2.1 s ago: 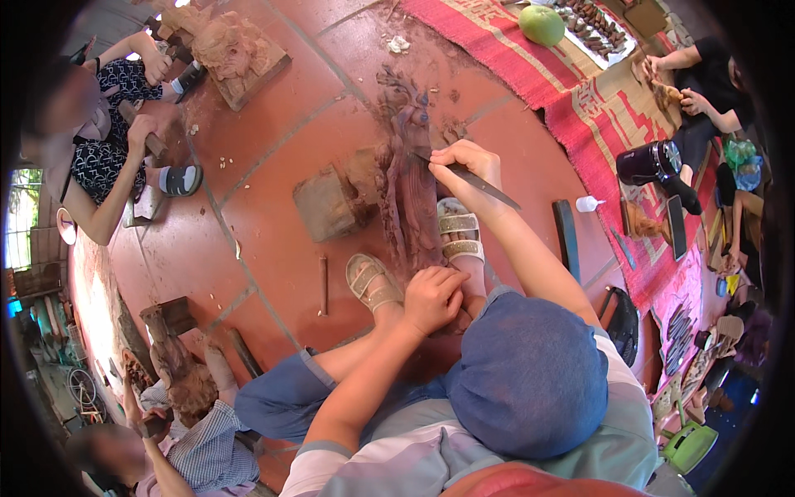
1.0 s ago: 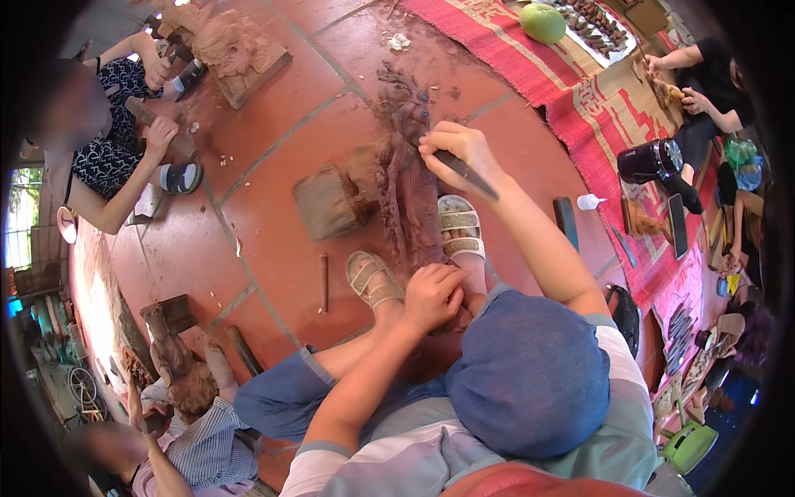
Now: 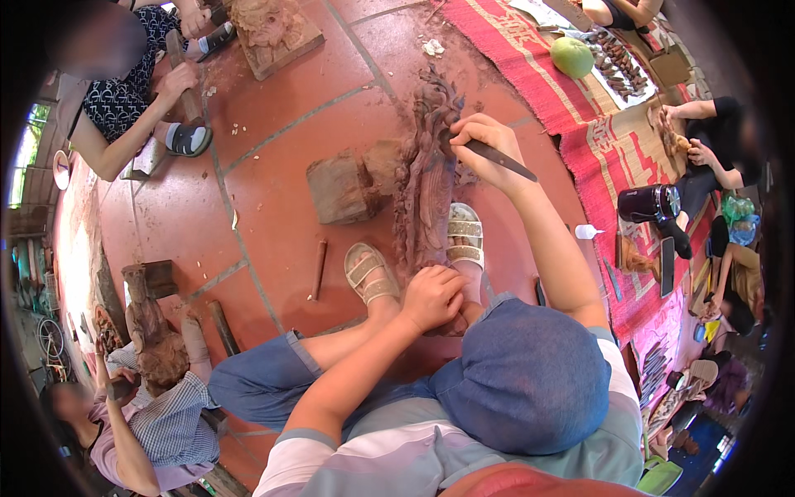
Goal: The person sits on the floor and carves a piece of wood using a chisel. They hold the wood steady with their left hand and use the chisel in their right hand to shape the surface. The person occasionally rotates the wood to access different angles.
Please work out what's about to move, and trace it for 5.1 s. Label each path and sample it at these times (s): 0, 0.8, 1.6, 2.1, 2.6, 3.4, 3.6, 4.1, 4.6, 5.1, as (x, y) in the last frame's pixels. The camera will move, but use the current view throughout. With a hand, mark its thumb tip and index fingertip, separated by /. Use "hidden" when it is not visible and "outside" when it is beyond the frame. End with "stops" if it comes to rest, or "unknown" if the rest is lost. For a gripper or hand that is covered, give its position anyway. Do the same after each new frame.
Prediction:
flat metal chisel: (493, 155) (493, 162) (506, 144) (511, 150) (496, 158) (508, 179) (496, 179) (496, 169) (488, 155) (535, 179)
right hand: (463, 149)/(462, 143) (457, 148)/(460, 145) (471, 141)/(480, 142) (473, 144)/(478, 149) (462, 153)/(467, 149) (467, 158)/(473, 158) (463, 157)/(469, 155) (459, 150)/(464, 148) (455, 146)/(460, 145) (496, 181)/(501, 183)

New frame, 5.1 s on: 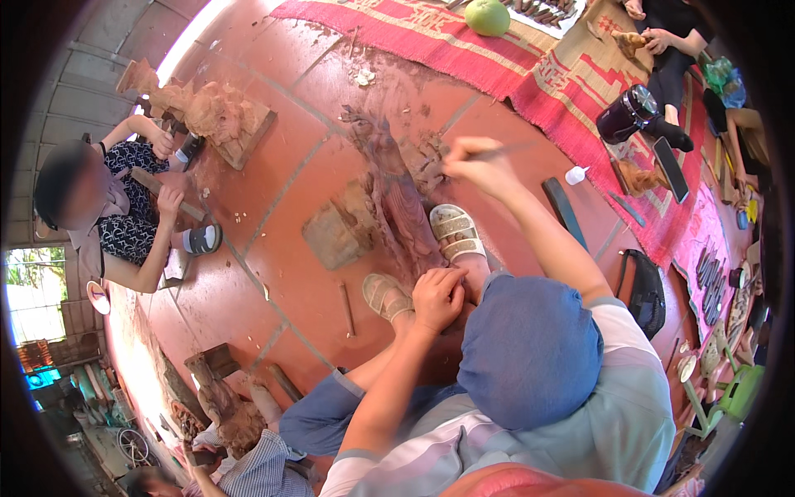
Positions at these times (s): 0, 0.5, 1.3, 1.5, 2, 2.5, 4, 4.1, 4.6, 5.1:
flat metal chisel: (487, 153) (578, 237) (665, 366) (673, 364) (691, 360) (702, 315) (698, 281) (697, 276) (697, 277) (608, 214)
carved reddish wooden statue: (401, 215) (423, 212) (413, 222) (409, 221) (418, 231) (415, 215) (424, 215) (419, 218) (416, 222) (407, 228)
left hand: (458, 283)/(463, 272) (457, 270)/(461, 261) (442, 254)/(443, 247) (437, 253)/(438, 246) (444, 261)/(444, 252) (467, 266)/(461, 259) (428, 239)/(423, 227) (428, 234)/(426, 215) (425, 221)/(410, 208) (415, 250)/(393, 234)
right hand: (452, 172)/(458, 172) (578, 305)/(582, 308) (670, 339)/(675, 333) (681, 341)/(688, 330) (700, 333)/(705, 323) (704, 291)/(709, 282) (698, 263)/(693, 252) (696, 259)/(691, 249) (699, 261)/(691, 246) (584, 199)/(588, 191)

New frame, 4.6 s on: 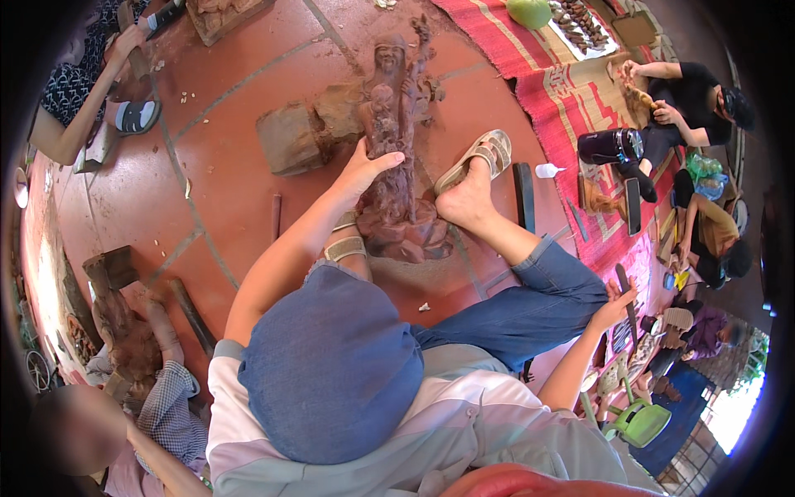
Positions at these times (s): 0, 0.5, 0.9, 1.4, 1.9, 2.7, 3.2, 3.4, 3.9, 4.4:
flat metal chisel: (629, 303) (578, 217) (535, 202) (530, 201) (493, 177) (508, 145) (419, 45) (415, 43) (407, 39) (463, 127)
left hand: (403, 154)/(381, 138) (379, 181)/(354, 159) (336, 201)/(346, 195) (341, 203)/(348, 194) (323, 206)/(328, 195) (340, 205)/(345, 196) (348, 213)/(355, 206) stops
right hand: (635, 291)/(629, 276) (561, 195)/(566, 190) (518, 188)/(502, 182) (487, 190)/(493, 183) (454, 172)/(458, 167) (468, 143)/(474, 133) (401, 95)/(398, 83) (394, 92)/(392, 81) (389, 86)/(389, 75) (425, 108)/(433, 107)

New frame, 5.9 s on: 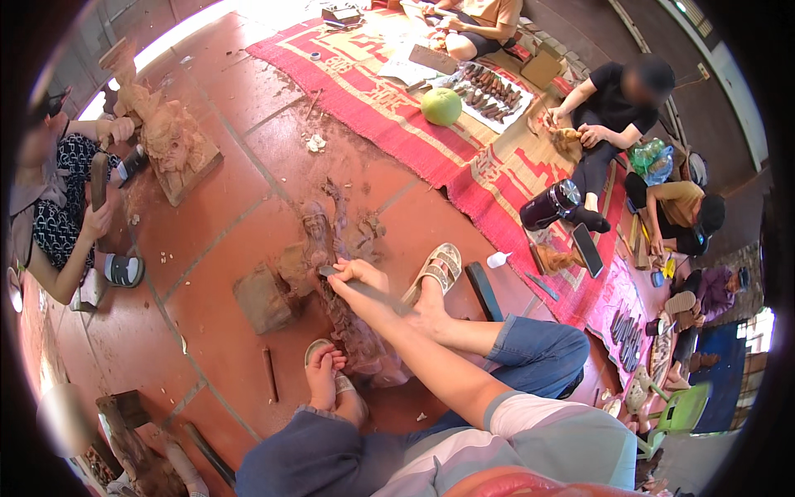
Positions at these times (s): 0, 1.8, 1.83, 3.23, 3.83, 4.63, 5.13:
flat metal chisel: (366, 290) (375, 293) (377, 288) (462, 294) stops
left hand: (327, 352)/(331, 344) (330, 350)/(335, 343) (330, 350)/(335, 342) (317, 306)/(311, 266) (318, 259)/(315, 248) (340, 312)/(325, 293) (340, 319)/(339, 295)
right hand: (332, 274)/(339, 274) (335, 276)/(341, 276) (334, 272)/(341, 273) (435, 281)/(440, 284) stops

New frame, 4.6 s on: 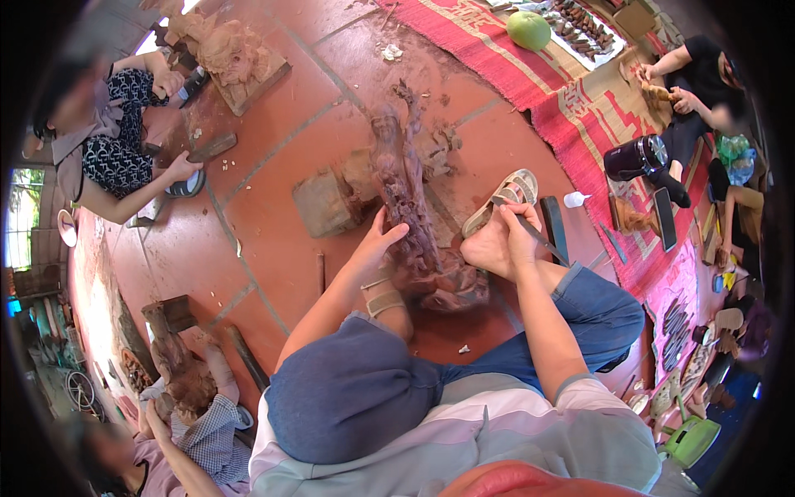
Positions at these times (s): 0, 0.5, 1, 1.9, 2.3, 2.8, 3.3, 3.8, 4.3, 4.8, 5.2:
flat metal chisel: (530, 229) (530, 229) (530, 231) (526, 229) (482, 197) (454, 192) (449, 195) (456, 194) (478, 201) (431, 163) (433, 164)
carved reddish wooden statue: (407, 209) (409, 208) (411, 213) (416, 217) (420, 216) (418, 216) (417, 218) (420, 220) (418, 216) (424, 218) (425, 217)
left hand: (404, 224)/(392, 205) (403, 231)/(406, 208) (411, 233)/(401, 214) (421, 276)/(396, 239) (423, 277)/(403, 244) stops
right hand: (503, 208)/(508, 211) (502, 209)/(508, 211) (502, 209)/(508, 212) (497, 211)/(500, 211) (443, 181)/(450, 178) (412, 176)/(416, 176) (408, 179)/(415, 180) (406, 183)/(412, 183) (436, 181)/(440, 183) (390, 147)/(397, 146) (403, 156)/(407, 152)

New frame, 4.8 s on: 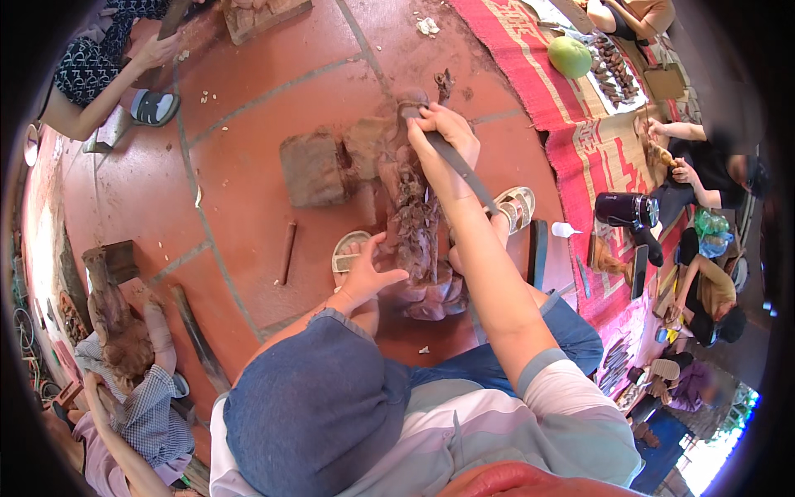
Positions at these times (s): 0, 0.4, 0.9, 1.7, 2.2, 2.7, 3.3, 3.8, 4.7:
flat metal chisel: (453, 158) (453, 159) (516, 259) (507, 258) (531, 289) (620, 463) (654, 445) (665, 286) (569, 121)
carved reddish wooden statue: (414, 207) (415, 206) (405, 205) (400, 205) (403, 199) (404, 182) (406, 191) (405, 205) (405, 205)
left hand: (402, 275)/(386, 234) (402, 273)/(384, 233) (397, 271)/(382, 230) (391, 261)/(378, 223) (391, 242)/(379, 210) (384, 248)/(375, 213) (382, 262)/(376, 220) (371, 272)/(367, 249) (389, 265)/(384, 250)
right hand: (413, 127)/(421, 128) (423, 141)/(429, 138) (493, 233)/(496, 237) (484, 229)/(486, 230) (512, 256)/(513, 255) (634, 441)/(636, 440) (660, 421)/(672, 412) (617, 278)/(621, 278) (539, 120)/(542, 131)

